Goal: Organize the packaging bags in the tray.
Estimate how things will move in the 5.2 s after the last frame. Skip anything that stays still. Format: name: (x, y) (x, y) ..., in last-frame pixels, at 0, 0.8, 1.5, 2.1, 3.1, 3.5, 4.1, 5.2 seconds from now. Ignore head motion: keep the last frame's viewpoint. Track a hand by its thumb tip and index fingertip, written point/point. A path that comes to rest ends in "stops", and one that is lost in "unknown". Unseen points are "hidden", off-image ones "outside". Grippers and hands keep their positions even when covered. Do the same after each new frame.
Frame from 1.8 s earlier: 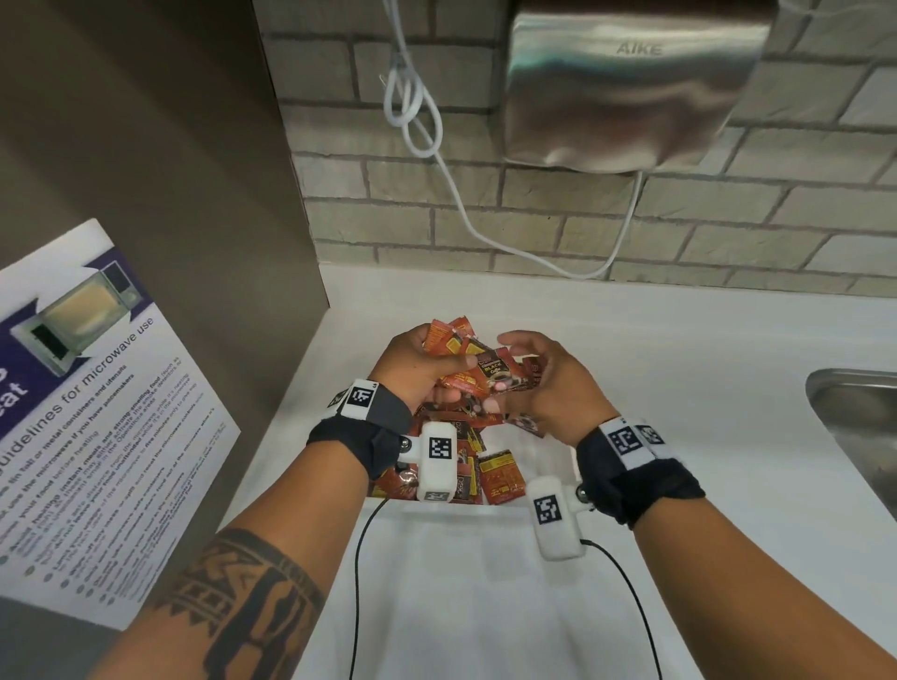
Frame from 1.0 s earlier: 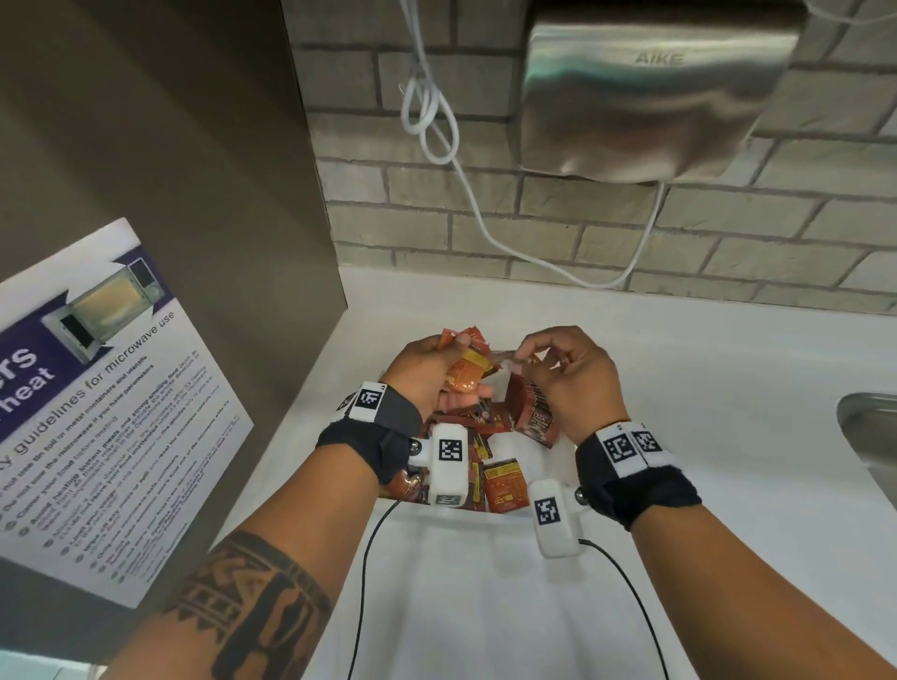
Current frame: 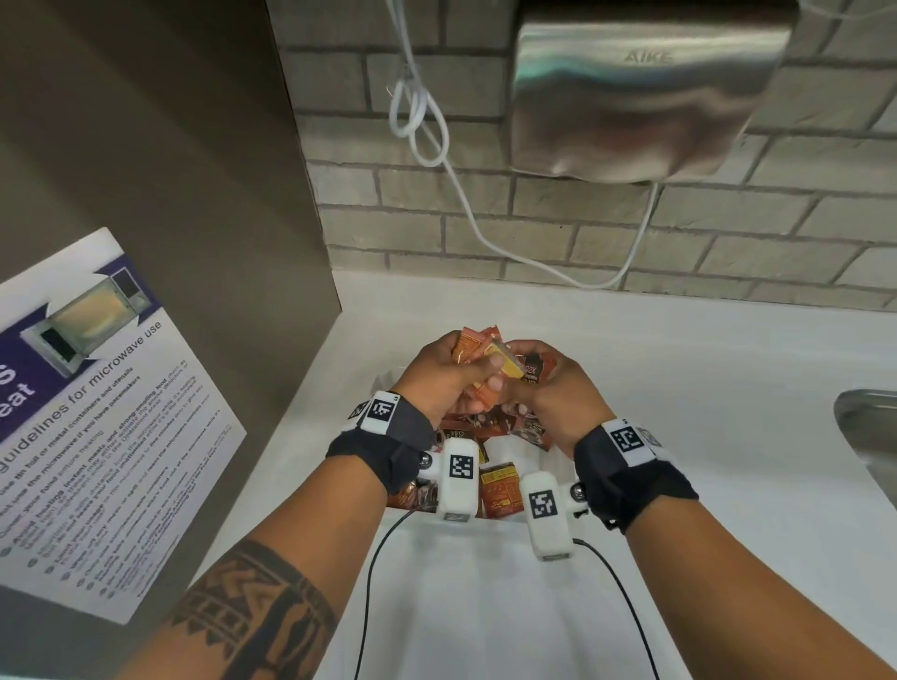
bunch of orange coffee sachets: (491, 362) (494, 366) (488, 374) (492, 364) (480, 370) (506, 374) (499, 378) (519, 399)
left hand: (500, 350)/(495, 348) (495, 356)/(495, 332) (496, 351)/(487, 338) (484, 358)/(483, 344) (470, 385)/(494, 345) (506, 398)/(531, 349) (478, 380)/(500, 355) (519, 384)/(524, 367)
right hand: (487, 383)/(502, 353) (540, 369)/(521, 346) (496, 384)/(501, 358) (529, 377)/(525, 345) (511, 371)/(527, 351) (484, 425)/(481, 396) (505, 379)/(507, 353) (485, 419)/(480, 392)

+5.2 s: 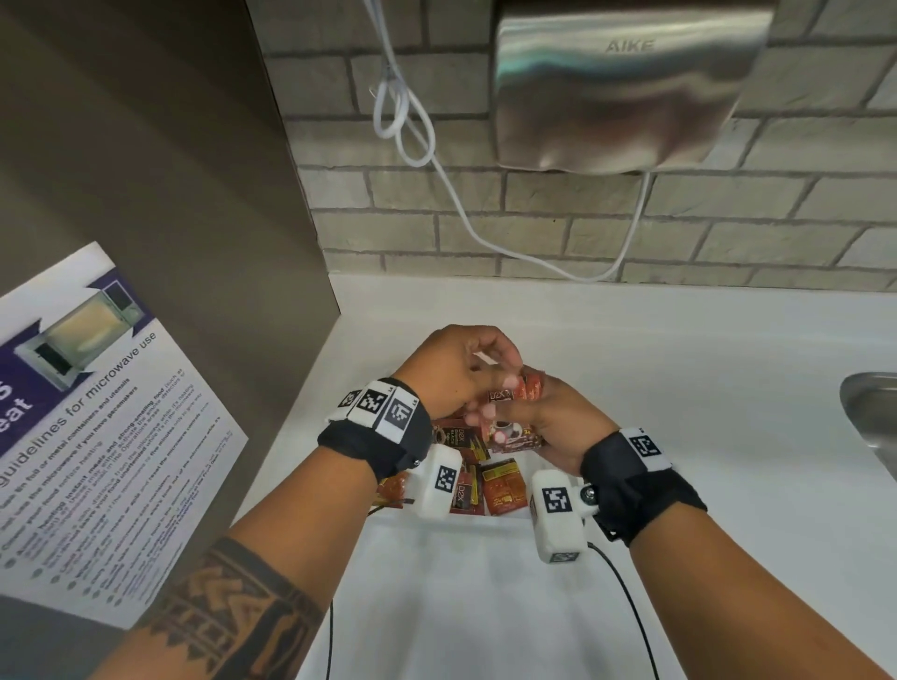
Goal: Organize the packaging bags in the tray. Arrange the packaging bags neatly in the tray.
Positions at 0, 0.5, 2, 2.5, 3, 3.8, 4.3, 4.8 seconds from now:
bunch of orange coffee sachets: (514, 395) (505, 413) (512, 390) hidden hidden (522, 427) (514, 395) (491, 411)
left hand: (514, 380)/(518, 363) (504, 436)/(540, 376) (523, 407)/(507, 378) (525, 476)/(523, 465) (539, 469)/(531, 454) (512, 455)/(516, 447) (531, 422)/(531, 410) (488, 427)/(478, 423)
right hand: (481, 416)/(476, 389) (487, 391)/(480, 385) (541, 377)/(541, 376) (543, 428)/(544, 424) (552, 426)/(554, 409) (551, 409)/(559, 398) (542, 393)/(543, 385) (549, 410)/(546, 411)

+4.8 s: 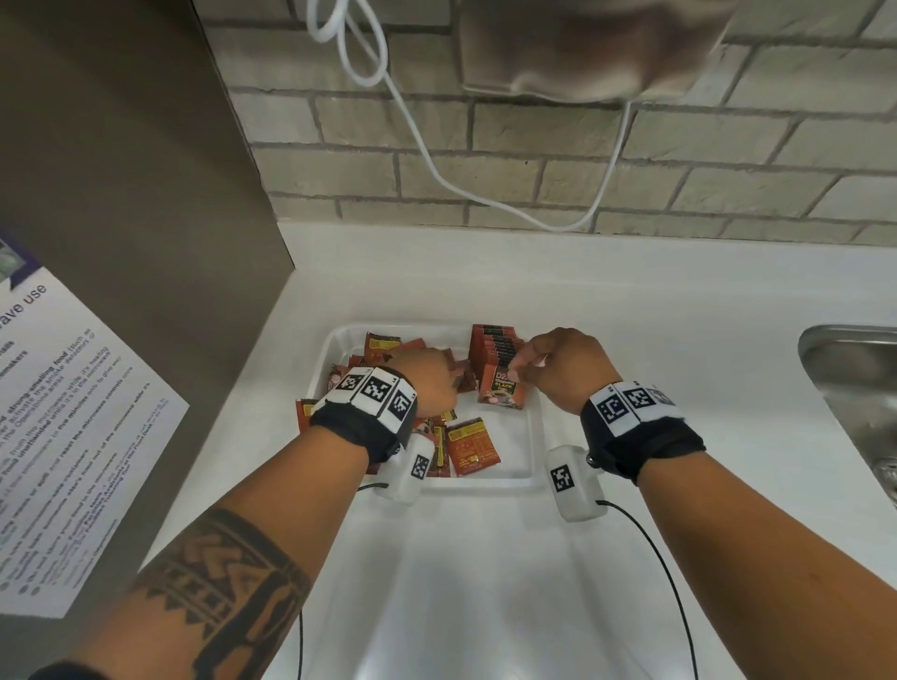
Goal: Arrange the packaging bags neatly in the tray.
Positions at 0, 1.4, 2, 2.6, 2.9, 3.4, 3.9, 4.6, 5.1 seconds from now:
bunch of orange coffee sachets: (457, 370) hidden hidden hidden hidden (488, 363) (461, 371) (482, 380) (497, 386)
left hand: (454, 386)/(444, 382) (487, 420)/(481, 421) (483, 416)/(471, 421) (488, 428)/(479, 429) (486, 433)/(478, 431) (500, 398)/(499, 393) (473, 393)/(449, 393) (491, 423)/(474, 422) (491, 412)/(475, 415)
right hand: (517, 368)/(514, 369) (516, 382)/(515, 370) (522, 381)/(517, 371) (521, 382)/(516, 371) (521, 379)/(518, 370) (510, 362)/(516, 359) (525, 356)/(528, 355) (517, 387)/(513, 378) (519, 361)/(519, 361)

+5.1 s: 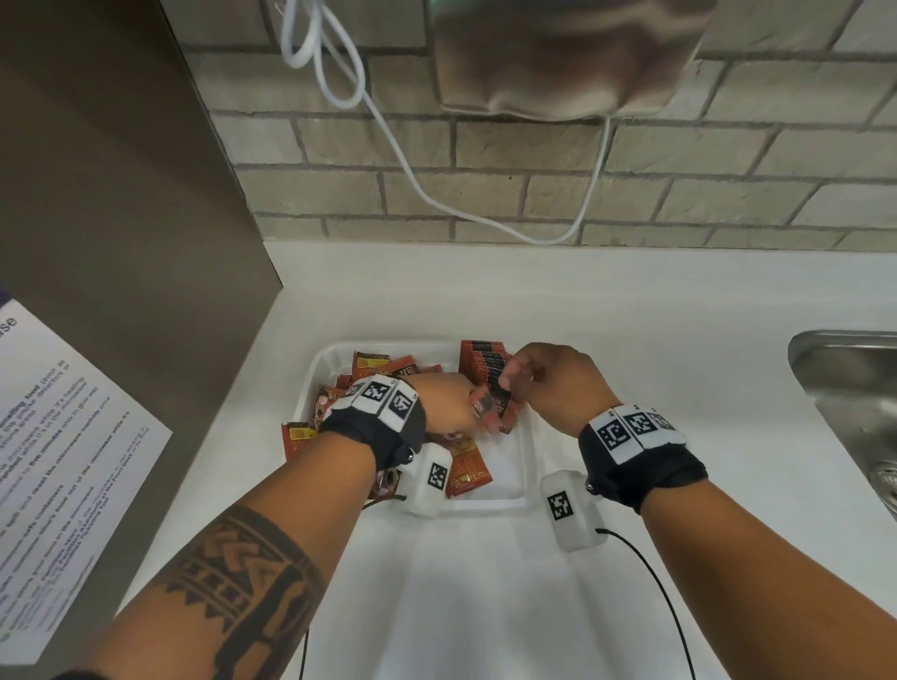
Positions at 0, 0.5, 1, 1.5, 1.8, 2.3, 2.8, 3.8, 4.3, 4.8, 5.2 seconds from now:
bunch of orange coffee sachets: (486, 404) (444, 381) hidden hidden hidden (477, 383) hidden hidden (480, 403) (483, 389) (501, 426)
left hand: (481, 431)/(466, 434) (461, 407)/(444, 410) (488, 448)/(464, 446) (493, 447)/(469, 451) (487, 448)/(467, 448) (493, 413)/(488, 411) (487, 443)/(461, 444) (505, 456)/(477, 457) (477, 441)/(497, 433) (491, 430)/(482, 408) (488, 447)/(482, 449)
right hand: (508, 378)/(508, 378) (509, 375)/(509, 373) (510, 403)/(510, 404) (509, 407)/(507, 396) (510, 404)/(508, 393) (498, 384)/(501, 377) (511, 408)/(511, 410) (512, 420)/(513, 401) (507, 391)/(501, 392) (508, 385)/(510, 387) (516, 402)/(516, 408)

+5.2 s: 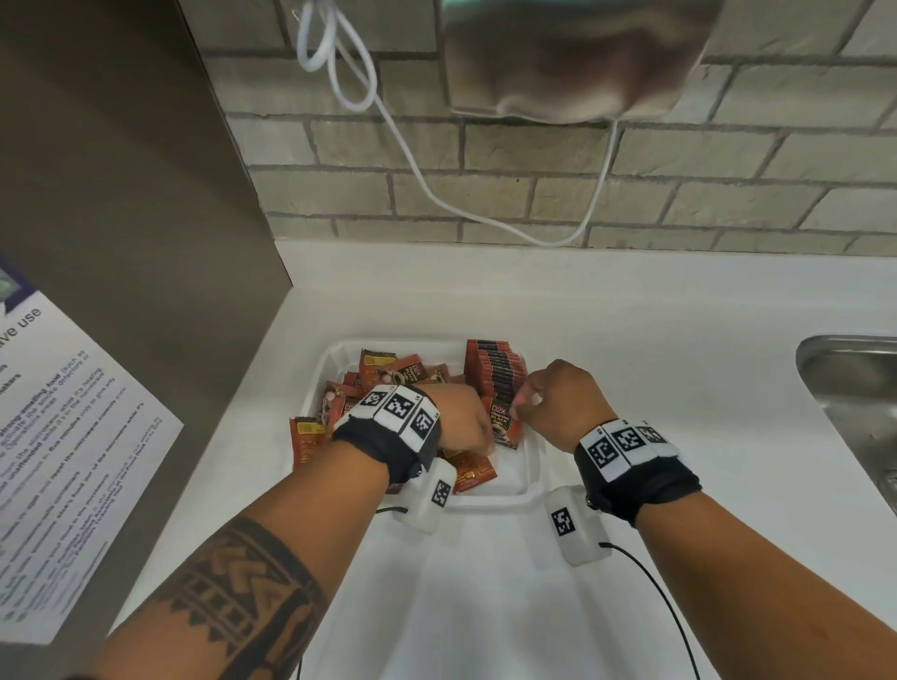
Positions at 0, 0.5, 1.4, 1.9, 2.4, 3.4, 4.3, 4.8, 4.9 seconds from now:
orange sachet with yellow label: (472, 468) (472, 468) (472, 468) (449, 461) hidden hidden hidden hidden hidden
bunch of orange coffee sachets: hidden hidden hidden hidden hidden (414, 461) (445, 441) (454, 402) (463, 390)
left hand: (491, 444)/(486, 447) (498, 452)/(505, 439) (467, 426)/(462, 435) (410, 439)/(440, 416) (392, 445)/(423, 430) (373, 420)/(405, 419) (448, 403)/(433, 415) (458, 407)/(446, 384) (461, 380)/(452, 372)
right hand: (520, 400)/(520, 406) (524, 406)/(515, 398) (516, 401)/(511, 397) (466, 458)/(473, 461) (434, 453)/(449, 454) (418, 453)/(441, 457) (448, 429)/(457, 427) (446, 404)/(439, 383) (458, 393)/(451, 369)

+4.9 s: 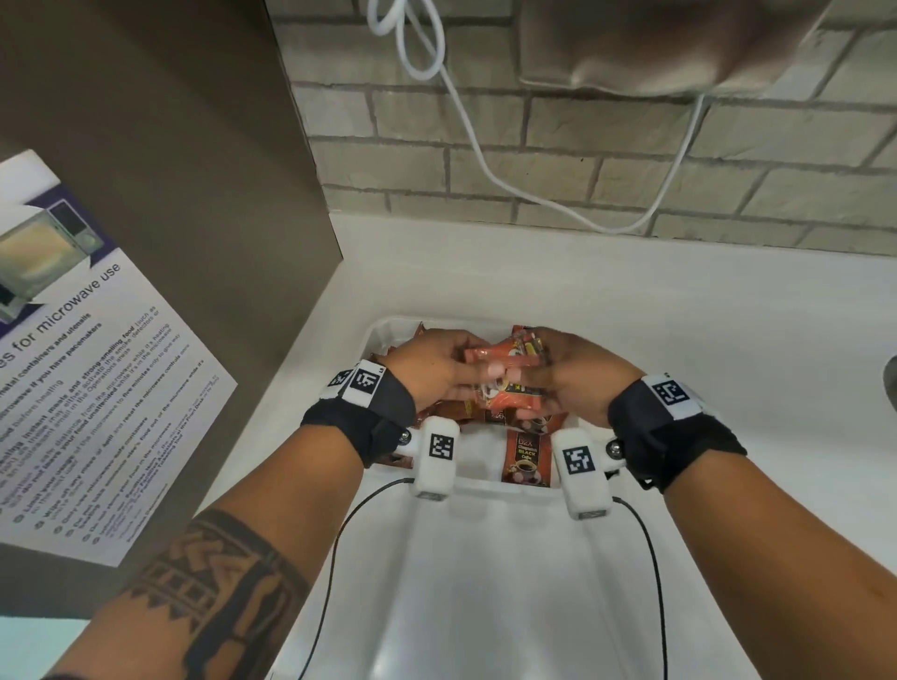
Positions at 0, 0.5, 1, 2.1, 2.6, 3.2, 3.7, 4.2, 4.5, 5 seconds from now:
bunch of orange coffee sachets: (507, 376) (555, 357) (564, 362) (561, 354) (556, 353) (557, 351) (553, 352) (556, 350) (521, 351) (477, 340)
orange and black coffee sachet: (527, 458) (535, 458) (536, 452) (552, 406) (552, 405) (555, 400) (551, 406) stops
left hand: (506, 366)/(496, 357) (519, 449)/(503, 456) (524, 454)/(509, 457) (555, 430)/(555, 430) (557, 440)/(555, 438) (560, 436)/(563, 434) (555, 442)/(556, 438) (527, 420)/(530, 422) (508, 319)/(518, 330) (466, 324)/(479, 311)
right hand: (502, 379)/(496, 354) (553, 360)/(553, 340) (563, 366)/(560, 346) (558, 358)/(559, 337) (553, 357)/(555, 336) (555, 356)/(556, 334) (551, 358)/(554, 335) (554, 355)/(556, 334) (516, 358)/(514, 342) (484, 315)/(508, 337)

